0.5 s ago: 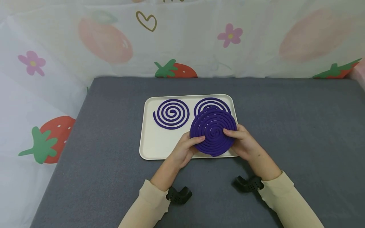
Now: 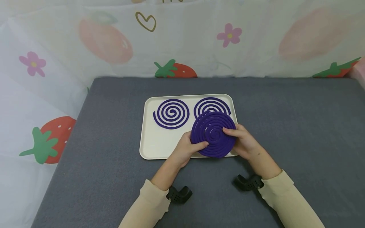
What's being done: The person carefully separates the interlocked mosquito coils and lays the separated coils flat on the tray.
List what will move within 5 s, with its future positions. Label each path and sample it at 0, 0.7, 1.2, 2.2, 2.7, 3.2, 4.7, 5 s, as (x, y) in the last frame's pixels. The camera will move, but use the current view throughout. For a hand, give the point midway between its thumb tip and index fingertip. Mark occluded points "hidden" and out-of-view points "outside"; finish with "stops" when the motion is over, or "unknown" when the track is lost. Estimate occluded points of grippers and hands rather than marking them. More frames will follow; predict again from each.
purple spiral mosquito coil: (214, 134) (214, 132) (213, 133) (213, 130) (213, 129) (214, 128) (219, 128) (219, 128)
right hand: (215, 127) (215, 126) (213, 127) (221, 123) (222, 121) (223, 118) (226, 117) (226, 117)

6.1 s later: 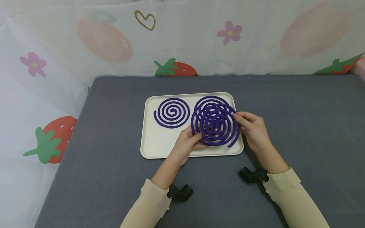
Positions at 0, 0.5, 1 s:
purple spiral mosquito coil: (210, 125) (172, 141) (171, 141)
purple spiral mosquito coil: (221, 125) (223, 132) (219, 136)
left hand: (200, 128) (165, 135) (162, 138)
right hand: (229, 115) (228, 119) (225, 123)

